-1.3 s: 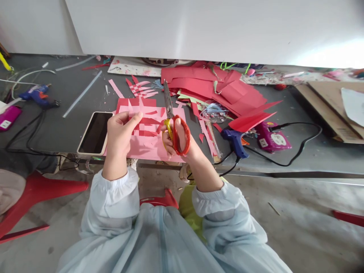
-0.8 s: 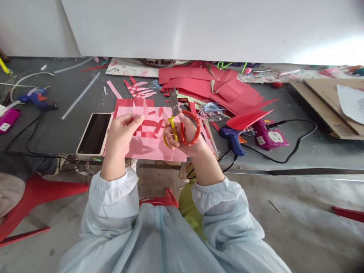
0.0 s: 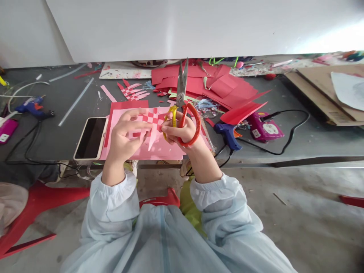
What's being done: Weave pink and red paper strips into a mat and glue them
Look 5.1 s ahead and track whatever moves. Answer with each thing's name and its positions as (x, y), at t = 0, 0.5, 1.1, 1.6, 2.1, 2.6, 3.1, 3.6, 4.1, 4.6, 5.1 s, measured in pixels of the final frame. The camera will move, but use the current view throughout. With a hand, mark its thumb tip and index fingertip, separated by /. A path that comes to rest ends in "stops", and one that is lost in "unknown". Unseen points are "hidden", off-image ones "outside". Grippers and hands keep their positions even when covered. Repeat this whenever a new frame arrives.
red and yellow handled scissors: (180, 106) (182, 101) (189, 102) (187, 103) (185, 104) (184, 105) (184, 105) (183, 105) (172, 109) (177, 106) (176, 108)
left hand: (149, 133)/(152, 125) (151, 124)/(146, 129) (148, 123)/(142, 125) (149, 122)/(143, 125) (146, 121)/(142, 124) (151, 126)/(144, 128) (154, 133)/(144, 130) (154, 133)/(143, 132) (160, 136)/(150, 130) (161, 136)/(152, 140) (159, 132)/(151, 137)
right hand: (160, 130)/(171, 119) (159, 128)/(171, 120) (170, 116)/(181, 113) (165, 123)/(179, 115) (164, 123)/(177, 116) (164, 125)/(177, 117) (165, 126)/(177, 118) (164, 126)/(175, 118) (150, 132)/(166, 124) (155, 128)/(168, 119) (156, 125)/(169, 125)

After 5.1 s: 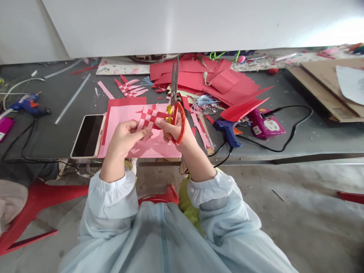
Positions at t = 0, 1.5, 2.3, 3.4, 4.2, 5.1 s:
red and yellow handled scissors: (173, 104) (183, 101) (184, 100) (206, 109) (140, 94) (85, 104)
woven pink and red paper mat: (150, 118) (153, 114) (152, 124) (130, 116) (106, 115) (65, 123)
left hand: (157, 129)/(148, 135) (152, 119)/(148, 123) (149, 124)/(145, 126) (124, 118)/(120, 119) (99, 116)/(100, 120) (57, 125)/(62, 132)
right hand: (153, 122)/(167, 122) (158, 118)/(172, 115) (160, 121)/(176, 112) (206, 127)/(211, 123) (147, 106)/(153, 104) (88, 106)/(91, 101)

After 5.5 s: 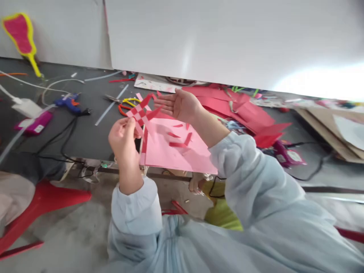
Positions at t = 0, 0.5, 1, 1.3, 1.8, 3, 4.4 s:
woven pink and red paper mat: (140, 114) (167, 111) (174, 112) (179, 116) (197, 127) (224, 131) (228, 119)
red paper offcut: (188, 139) (188, 139) (188, 139) (204, 127) hidden hidden hidden
left hand: (134, 118)/(132, 125) (165, 112)/(158, 118) (173, 113)/(167, 118) (176, 117)/(172, 119) (195, 128)/(189, 127) (212, 134)/(211, 127) (193, 144)/(193, 143)
right hand: (170, 82)/(160, 99) (207, 127)/(206, 128) (178, 157)/(172, 144) (196, 143)/(192, 133) (222, 122)/(206, 128) (243, 131)/(236, 141) (235, 120)/(239, 119)

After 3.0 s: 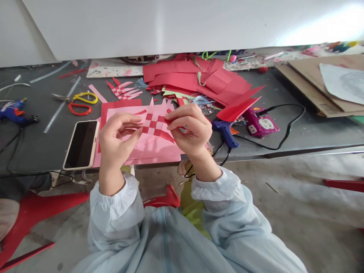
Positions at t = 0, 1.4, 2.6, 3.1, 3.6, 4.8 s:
woven pink and red paper mat: (154, 124) (172, 105) (185, 103) (185, 102) (163, 124) (152, 133)
short pink paper strip: hidden (150, 139) (174, 136) (187, 139) (180, 142) (180, 142)
left hand: (145, 129)/(141, 122) (146, 138)/(146, 137) (173, 135)/(170, 136) (187, 135)/(183, 137) (144, 124)/(143, 131) (145, 127)/(141, 132)
right hand: (173, 121)/(169, 132) (182, 104)/(186, 101) (197, 102)/(202, 100) (199, 101)/(202, 99) (173, 121)/(173, 116) (171, 110)/(173, 117)

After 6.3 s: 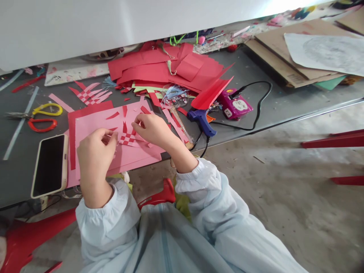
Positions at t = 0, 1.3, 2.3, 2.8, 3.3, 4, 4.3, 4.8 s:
clear plastic bag of googly eyes: (174, 99) (172, 99) (161, 112) (158, 112) stops
right hand: (134, 124)/(136, 130) (166, 117)/(165, 111) (173, 112)/(167, 114) (167, 114)/(160, 116) (166, 113)/(159, 116) (165, 113)/(160, 116) (167, 112)/(161, 116) (159, 116)/(155, 119)

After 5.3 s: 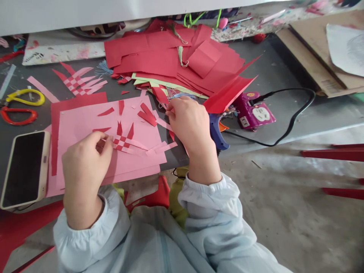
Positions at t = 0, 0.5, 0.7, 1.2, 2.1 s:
clear plastic bag of googly eyes: (168, 105) (177, 111) stops
tiny googly eye: hidden (128, 114) (113, 119) (90, 130) (84, 132)
left hand: (110, 140)/(109, 142) (109, 134)/(113, 134) (108, 134)/(110, 130) (88, 133)/(92, 126) (88, 138)/(82, 132)
right hand: (174, 112)/(168, 114) (124, 116)/(132, 119) (107, 119)/(117, 124) (78, 131)/(95, 134) (72, 136)/(92, 137)

